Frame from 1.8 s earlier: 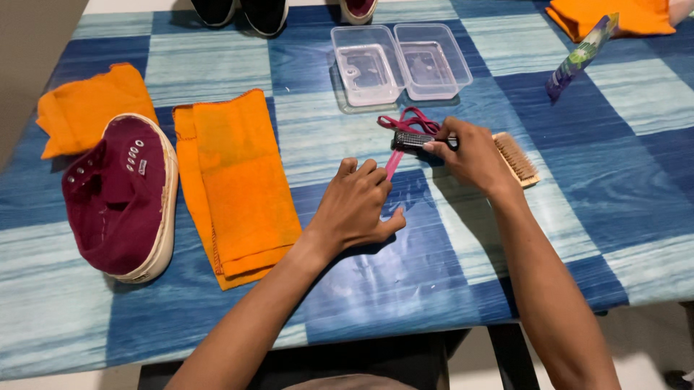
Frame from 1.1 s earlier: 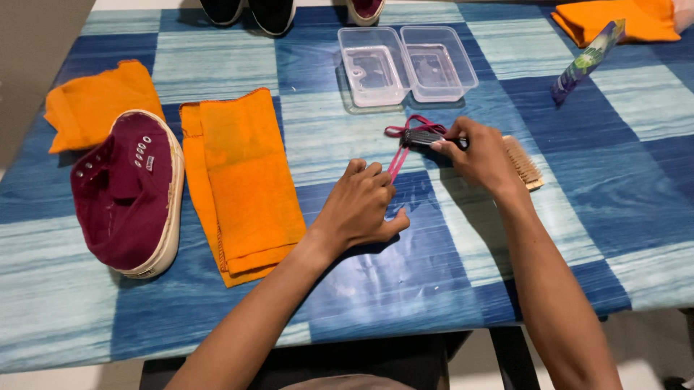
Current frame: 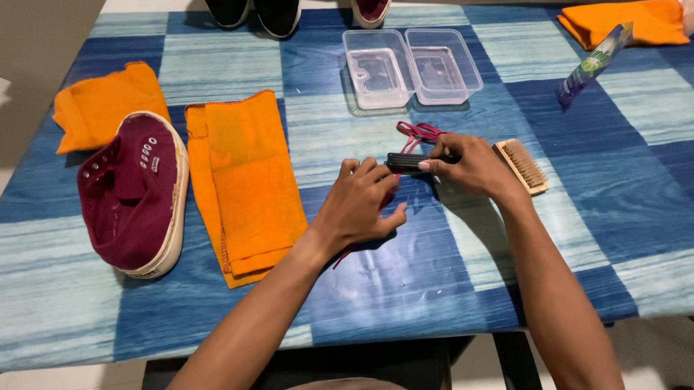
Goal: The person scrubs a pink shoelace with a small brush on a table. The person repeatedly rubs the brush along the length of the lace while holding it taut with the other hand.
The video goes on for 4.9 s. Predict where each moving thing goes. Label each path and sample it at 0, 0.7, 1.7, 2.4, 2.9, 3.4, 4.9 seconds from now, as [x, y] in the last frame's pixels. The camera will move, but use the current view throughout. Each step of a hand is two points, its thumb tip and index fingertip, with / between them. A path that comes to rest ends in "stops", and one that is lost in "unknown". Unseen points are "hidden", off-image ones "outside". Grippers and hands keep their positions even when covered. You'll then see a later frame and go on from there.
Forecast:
small black brush: [420, 163] [420, 163] [429, 141] [429, 136] [419, 158] [423, 150] [446, 138]
pink shoelace: [408, 148] [395, 176] [395, 167] stops
left hand: [405, 206]/[390, 196] [399, 199]/[394, 196] [391, 200]/[380, 209] [395, 202]/[371, 215] [407, 206]/[393, 189] [405, 203]/[389, 196] [402, 202]/[382, 201]
right hand: [422, 170]/[429, 161] [422, 167]/[428, 158] [430, 147]/[441, 139] [431, 144]/[439, 135] [422, 164]/[426, 153] [427, 154]/[434, 144] [444, 145]/[455, 139]

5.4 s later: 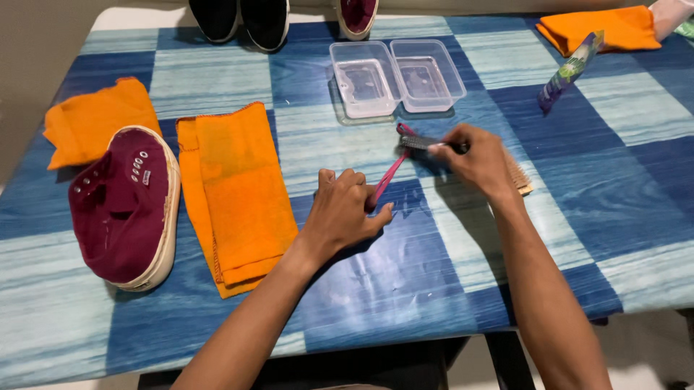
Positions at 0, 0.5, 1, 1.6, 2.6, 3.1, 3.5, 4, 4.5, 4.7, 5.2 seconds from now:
small black brush: [432, 145] [419, 162] [432, 157] [405, 171] [428, 147] [429, 142] [428, 145] [405, 166] [425, 146] [436, 132] [427, 141]
pink shoelace: [388, 177] [383, 186] [384, 184] [385, 201] [383, 179] [385, 176] [383, 179] [379, 202] [386, 177] stops
left hand: [391, 209]/[367, 213] [393, 212]/[366, 216] [394, 211]/[363, 217] [400, 215]/[381, 207] [396, 214]/[377, 212] [399, 217]/[373, 220] [398, 220]/[371, 225] [404, 226]/[390, 191] [403, 222]/[379, 208] stops
right hand: [430, 152]/[438, 143] [420, 167]/[426, 158] [435, 164]/[442, 158] [408, 177]/[412, 169] [427, 152]/[438, 145] [429, 146]/[440, 139] [428, 151]/[437, 142] [407, 174]/[411, 165] [428, 149]/[435, 144] [432, 139]/[443, 133] [426, 147]/[434, 140]

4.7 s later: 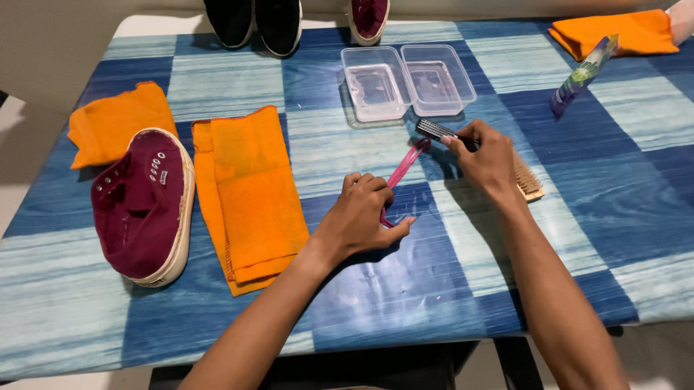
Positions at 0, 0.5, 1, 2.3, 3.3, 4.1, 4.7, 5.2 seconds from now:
small black brush: [446, 135] [437, 144] [426, 158] [450, 143] [435, 136] [431, 141] [445, 148] [423, 169]
pink shoelace: [396, 178] [394, 180] [395, 181] [396, 182] [392, 189] [389, 186] [381, 151] [381, 162]
left hand: [412, 225]/[387, 210] [410, 224]/[385, 214] [410, 224]/[385, 214] [411, 224]/[385, 215] [402, 210]/[380, 198] [397, 225]/[374, 222] [375, 183]/[369, 153] [400, 228]/[390, 213]
right hand: [442, 142]/[454, 136] [436, 150]/[444, 144] [430, 163]/[437, 157] [453, 147]/[462, 138] [440, 142]/[446, 134] [438, 150]/[442, 145] [415, 174]/[414, 164] [430, 167]/[431, 176]

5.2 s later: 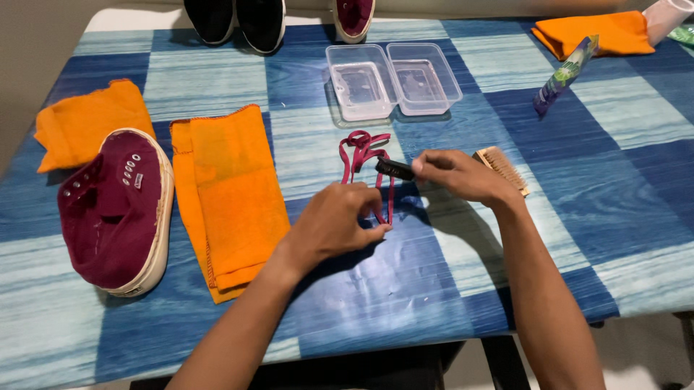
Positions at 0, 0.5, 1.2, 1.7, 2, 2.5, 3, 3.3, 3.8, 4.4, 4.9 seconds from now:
small black brush: [409, 171] [411, 199] [411, 166] [442, 87] [422, 92] [419, 91] [424, 96] [434, 93] [408, 189] [413, 182] [405, 195]
left hand: [386, 231]/[376, 216] [393, 222]/[381, 227] [385, 222]/[380, 222] [381, 216]/[377, 214] [382, 217]/[378, 215] [380, 219]/[377, 217] [379, 219]/[375, 217] [380, 221]/[376, 223] [381, 221]/[371, 224] [375, 216]/[369, 225] [375, 216]/[370, 197]
right hand: [416, 169]/[417, 177] [413, 205]/[418, 200] [419, 173]/[418, 160] [448, 92]/[453, 90] [426, 88]/[427, 90] [426, 84]/[424, 88] [435, 90]/[429, 100] [447, 98]/[441, 101] [416, 188]/[424, 196] [415, 183]/[415, 180] [410, 195]/[409, 193]

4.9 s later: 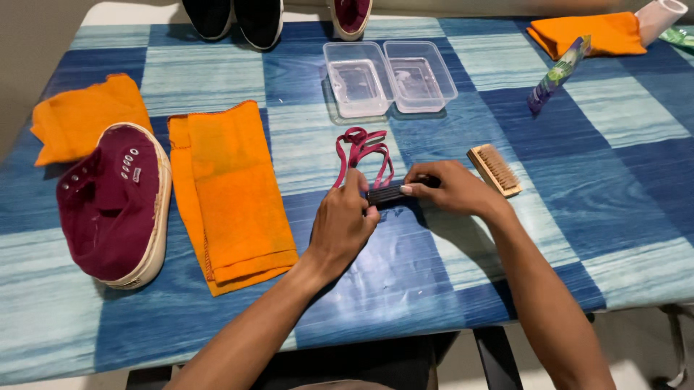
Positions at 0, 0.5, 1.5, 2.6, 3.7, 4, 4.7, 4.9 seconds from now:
small black brush: [400, 191] [411, 167] [414, 165] [414, 165] [410, 156] [403, 171] [405, 175] [408, 163]
left hand: [370, 211]/[365, 192] [370, 210]/[362, 182] [369, 212]/[357, 162] [368, 214]/[363, 174] [381, 219]/[377, 204] [395, 225]/[380, 206] [395, 229]/[380, 217] [394, 228]/[382, 209]
right hand: [405, 191]/[404, 188] [416, 168]/[419, 164] [419, 170]/[422, 163] [418, 165]/[419, 159] [414, 159]/[418, 156] [406, 172]/[408, 164] [409, 177]/[409, 167] [413, 167]/[415, 160]

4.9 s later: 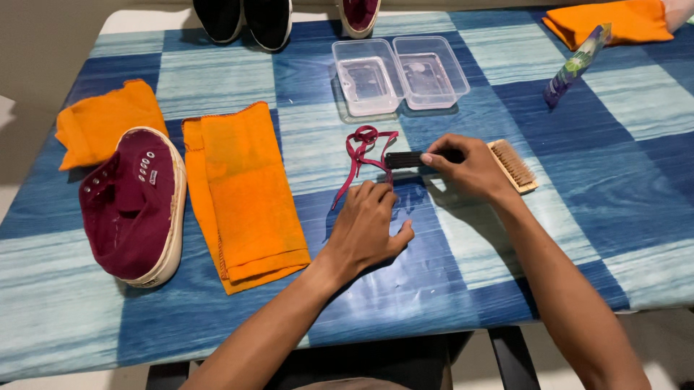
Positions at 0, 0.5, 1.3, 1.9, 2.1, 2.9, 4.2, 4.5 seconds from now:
pink shoelace: [367, 158] [368, 160] [372, 162] [388, 181] [386, 186] stops
left hand: [407, 225]/[394, 206] [403, 225]/[390, 217] [405, 228]/[390, 227] [401, 230]/[388, 228] [404, 232]/[399, 204] [403, 238]/[389, 221] [411, 246]/[384, 223] [403, 250]/[385, 222]

